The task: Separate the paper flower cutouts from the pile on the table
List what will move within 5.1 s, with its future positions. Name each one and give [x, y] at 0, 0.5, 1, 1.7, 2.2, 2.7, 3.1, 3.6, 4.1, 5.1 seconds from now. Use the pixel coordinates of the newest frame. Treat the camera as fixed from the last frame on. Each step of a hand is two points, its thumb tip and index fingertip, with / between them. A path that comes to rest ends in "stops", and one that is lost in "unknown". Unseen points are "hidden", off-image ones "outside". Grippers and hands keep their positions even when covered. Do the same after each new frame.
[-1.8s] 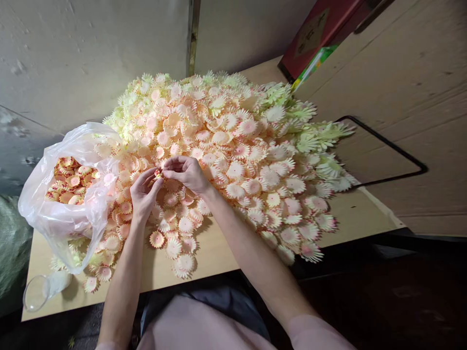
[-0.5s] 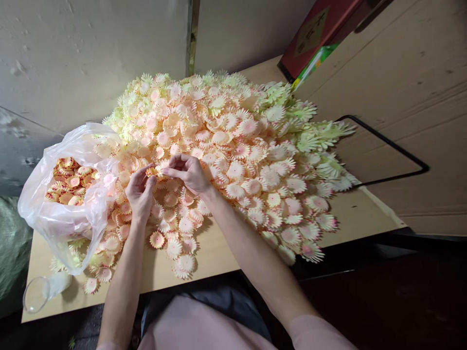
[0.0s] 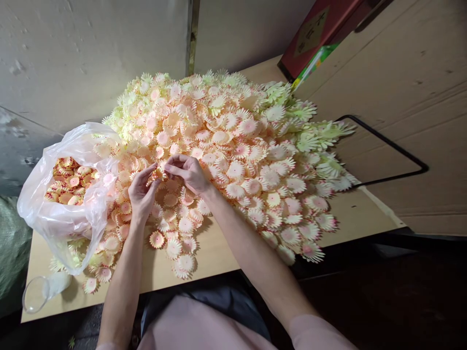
small stack of red-tipped paper flower cutouts: [158, 172] [160, 171] [149, 173] [148, 175] [154, 177] [149, 172] [156, 175] [158, 171] [152, 174] [160, 172]
left hand: [161, 180]/[155, 169] [165, 183]/[156, 167] [152, 176]/[145, 173] [152, 176]/[143, 172] [152, 175]/[149, 175] [158, 177]/[145, 169] [164, 183]/[153, 171] [164, 185]/[154, 172] [154, 179]/[149, 171] [167, 183]/[151, 165]
right hand: [165, 168]/[168, 167] [165, 170]/[168, 166] [165, 170]/[169, 167] [156, 182]/[154, 176] [157, 188]/[168, 192] [176, 152]/[175, 146] [158, 174]/[159, 163] [159, 174]/[162, 161] [161, 175]/[153, 176] [164, 170]/[162, 172]

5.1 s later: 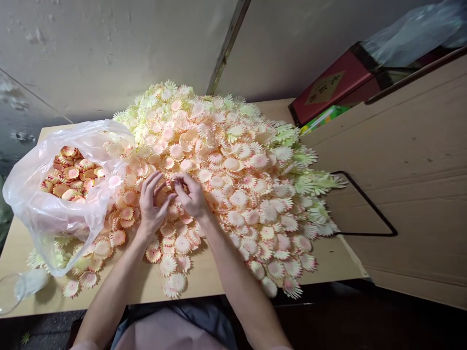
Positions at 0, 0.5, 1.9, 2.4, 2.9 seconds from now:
small stack of red-tipped paper flower cutouts: [170, 184] [167, 185] [160, 182] stops
left hand: [174, 196]/[163, 175] [168, 192]/[166, 186] [166, 191]/[155, 177] stops
right hand: [175, 182]/[171, 183] [176, 176]/[169, 177] outside unknown

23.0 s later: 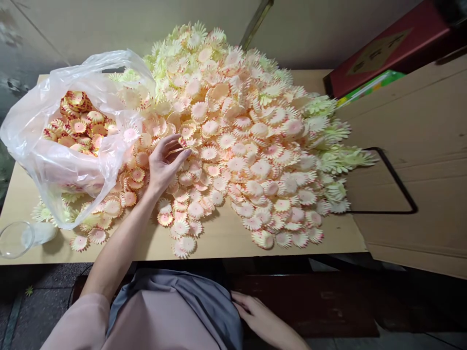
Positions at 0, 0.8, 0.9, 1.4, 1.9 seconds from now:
small stack of red-tipped paper flower cutouts: [185, 142] [191, 144] stops

